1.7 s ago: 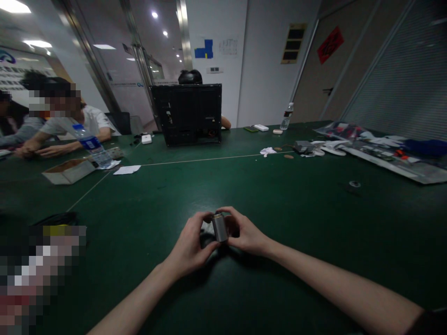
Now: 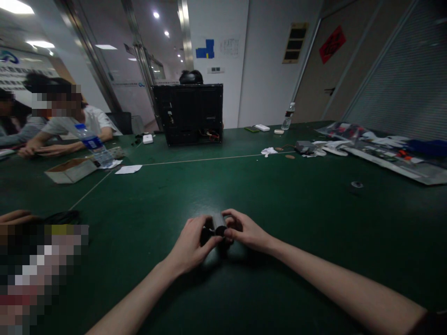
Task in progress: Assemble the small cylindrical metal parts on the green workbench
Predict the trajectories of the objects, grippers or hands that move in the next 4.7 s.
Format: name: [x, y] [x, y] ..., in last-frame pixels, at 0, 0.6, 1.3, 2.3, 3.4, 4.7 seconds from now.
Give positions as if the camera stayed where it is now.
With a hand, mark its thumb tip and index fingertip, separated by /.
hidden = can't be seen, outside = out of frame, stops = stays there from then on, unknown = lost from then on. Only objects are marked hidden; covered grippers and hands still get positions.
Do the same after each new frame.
left hand: [218, 236]/[216, 223] [221, 241]/[216, 223] [216, 246]/[221, 219] [218, 243]/[221, 231] [219, 247]/[213, 216] [221, 251]/[214, 218]
right hand: [224, 236]/[219, 219] [224, 239]/[220, 216] [225, 247]/[220, 217] [219, 229]/[220, 229] [213, 240]/[209, 224] [360, 169]/[394, 156]

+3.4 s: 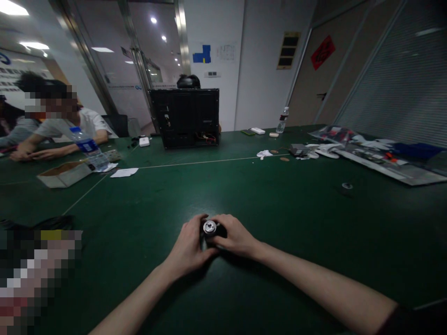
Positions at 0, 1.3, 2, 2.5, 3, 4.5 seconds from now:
larger metal cylinder: [210, 232] hidden [368, 199] stops
tiny metal insert: hidden [220, 234] [218, 233] [221, 219] stops
right hand: [210, 242]/[206, 227] [347, 172]/[377, 160] [221, 234]/[216, 235] [225, 218]/[221, 220] [224, 221]/[219, 218] [225, 217]/[224, 221]

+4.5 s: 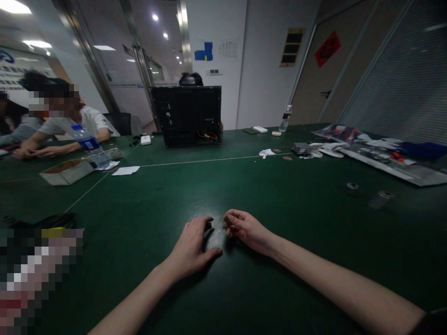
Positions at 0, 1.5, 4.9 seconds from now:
left hand: [220, 250]/[215, 222] [220, 250]/[215, 223] [222, 252]/[218, 232]
right hand: [228, 217]/[226, 220] [228, 223]/[225, 219] [358, 179]/[375, 170]

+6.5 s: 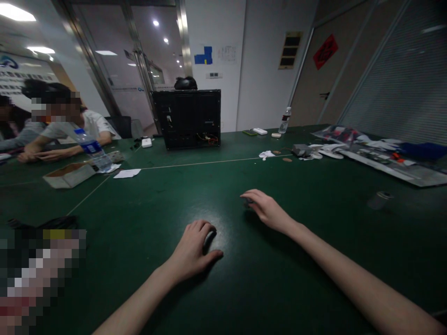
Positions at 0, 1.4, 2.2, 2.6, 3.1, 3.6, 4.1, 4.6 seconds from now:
smaller metal cylinder: [248, 203] [223, 238] [228, 230] [228, 228] [224, 239] [221, 249] [223, 245] [224, 241]
right hand: [253, 205]/[240, 199] [225, 248]/[218, 227] [229, 224]/[220, 222] [233, 215]/[220, 225] [227, 245]/[217, 230] [227, 274]/[214, 238] [225, 267]/[214, 235] [224, 259]/[216, 230]

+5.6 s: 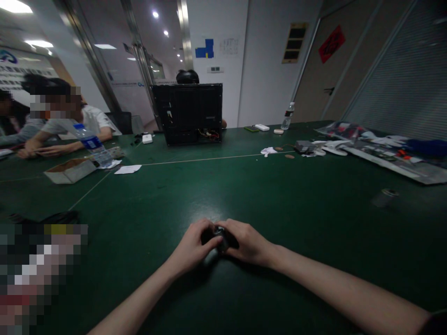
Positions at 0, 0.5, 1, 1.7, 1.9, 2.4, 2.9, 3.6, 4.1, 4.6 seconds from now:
smaller metal cylinder: [221, 239] [221, 240] [222, 237] [220, 237] [220, 238] [218, 236] [216, 234] [216, 235] [284, 171] hidden
left hand: [221, 238]/[217, 237] [216, 236]/[223, 233] [220, 237]/[222, 231] [221, 244]/[219, 233] [221, 244]/[219, 232] [220, 243]/[218, 232] [217, 239]/[217, 230] [218, 244]/[215, 221] stops
right hand: [224, 251]/[214, 228] [224, 253]/[214, 227] [226, 250]/[215, 228] [229, 240]/[220, 236] [229, 237]/[222, 236] [227, 237]/[221, 234] [228, 230]/[224, 228] [222, 243]/[215, 226] [283, 175]/[284, 169] unknown

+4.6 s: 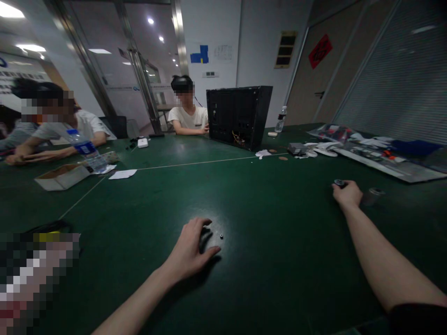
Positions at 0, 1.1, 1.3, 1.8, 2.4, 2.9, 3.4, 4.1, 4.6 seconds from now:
tiny metal insert: [221, 236] hidden hidden [214, 228] [216, 223] [215, 225] [217, 224] [219, 223] hidden
left hand: [218, 248]/[213, 223] [211, 248]/[212, 232] stops

